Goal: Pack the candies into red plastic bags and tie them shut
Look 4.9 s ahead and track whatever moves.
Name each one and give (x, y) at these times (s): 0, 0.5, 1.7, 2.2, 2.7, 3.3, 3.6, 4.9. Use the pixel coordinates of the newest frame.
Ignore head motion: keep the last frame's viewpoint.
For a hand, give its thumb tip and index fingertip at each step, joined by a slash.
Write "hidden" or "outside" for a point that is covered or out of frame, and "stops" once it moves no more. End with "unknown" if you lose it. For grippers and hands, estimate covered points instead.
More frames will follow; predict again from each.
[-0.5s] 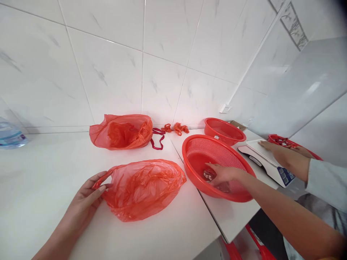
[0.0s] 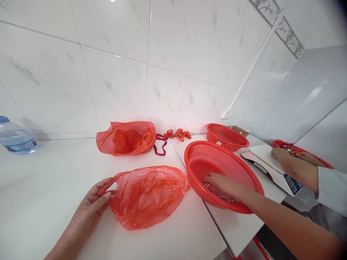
handful of wrapped candies: hidden (193, 158) (151, 193) (151, 193) (151, 193) (151, 193) (151, 193) (153, 187)
handful of wrapped candies: hidden (228, 202) hidden hidden (212, 179) (163, 190) stops
left hand: (112, 191)/(114, 179) (110, 193)/(115, 180) (110, 194)/(115, 181) (110, 195)/(115, 181) (110, 195)/(113, 182) (111, 194)/(115, 181) (112, 191)/(117, 179) (109, 184)/(107, 173)

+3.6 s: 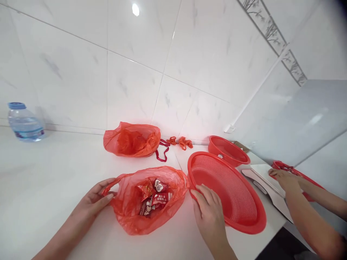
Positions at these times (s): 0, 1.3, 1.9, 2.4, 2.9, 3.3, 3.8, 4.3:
red plastic bag: (149, 200) (149, 198) (158, 197) (152, 202) (143, 185) (144, 185) (145, 189) (143, 194)
left hand: (115, 191)/(119, 179) (113, 183)/(112, 171) (100, 182)/(80, 149) (141, 197)/(130, 165) (128, 167)/(134, 165) (132, 166)/(136, 166) (133, 165)/(142, 169) (136, 168)/(136, 173)
right hand: (198, 200)/(193, 191) (187, 184)/(189, 193) (200, 195)/(200, 172) (169, 196)/(166, 172) unknown

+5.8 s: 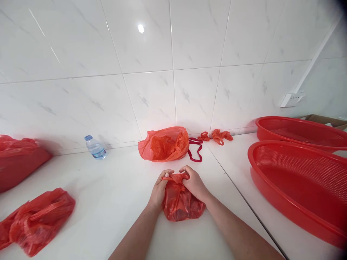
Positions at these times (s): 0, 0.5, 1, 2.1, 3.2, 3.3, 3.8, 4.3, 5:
red plastic bag: (182, 199) (185, 202) (184, 201) (184, 200) (186, 204) (185, 201) (185, 187) (193, 190) (20, 227)
left hand: (170, 174)/(173, 173) (175, 177)/(179, 181) (177, 179)/(180, 181) (178, 180)/(180, 181) (175, 179)/(176, 182) (169, 176)/(172, 178) (157, 172)/(164, 173) (187, 195)/(185, 181) outside
right hand: (184, 180)/(181, 174) (186, 179)/(179, 173) (186, 178)/(179, 173) (187, 174)/(187, 175) (188, 174)/(188, 173) (190, 172)/(191, 172) (203, 169)/(202, 170) (190, 174)/(189, 172) (192, 172)/(192, 172)

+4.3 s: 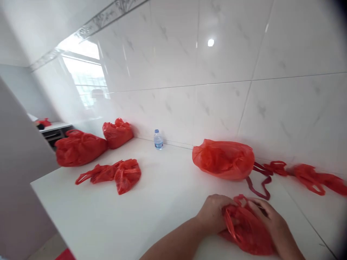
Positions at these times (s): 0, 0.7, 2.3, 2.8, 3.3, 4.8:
red plastic bag: (249, 227) (122, 173) (117, 186) stops
left hand: (244, 228)/(243, 210) (115, 172)/(109, 167) (95, 174)/(79, 177) (93, 175)/(93, 176) (97, 174)/(101, 176) (242, 248)/(235, 214)

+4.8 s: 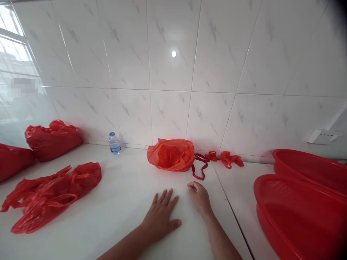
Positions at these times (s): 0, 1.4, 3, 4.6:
left hand: (178, 223)/(178, 198) (184, 200)/(180, 179) (185, 201)/(180, 182) unknown
right hand: (191, 187)/(187, 187) (177, 195)/(184, 180) (178, 195)/(185, 181) (297, 245)/(337, 214)

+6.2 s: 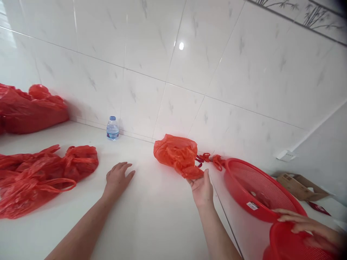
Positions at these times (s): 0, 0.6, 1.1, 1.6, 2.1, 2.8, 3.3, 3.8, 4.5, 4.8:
red plastic bag: (187, 167) (183, 202) (181, 198) (179, 189) (184, 201) (181, 208) (188, 209) (183, 201) (180, 210) (181, 206)
left hand: (133, 172)/(132, 166) (171, 199)/(175, 199) (159, 185)/(162, 187) (149, 179)/(159, 183) (174, 210)/(169, 183) (160, 192)/(163, 194) (163, 190)/(170, 195) (178, 218)/(181, 212) (167, 227)/(177, 206) (170, 221)/(179, 202)
right hand: (207, 168)/(194, 163) (199, 201)/(197, 189) (213, 191)/(211, 195) (194, 204)/(196, 186) (200, 195)/(200, 192) (199, 197)/(205, 185) unknown

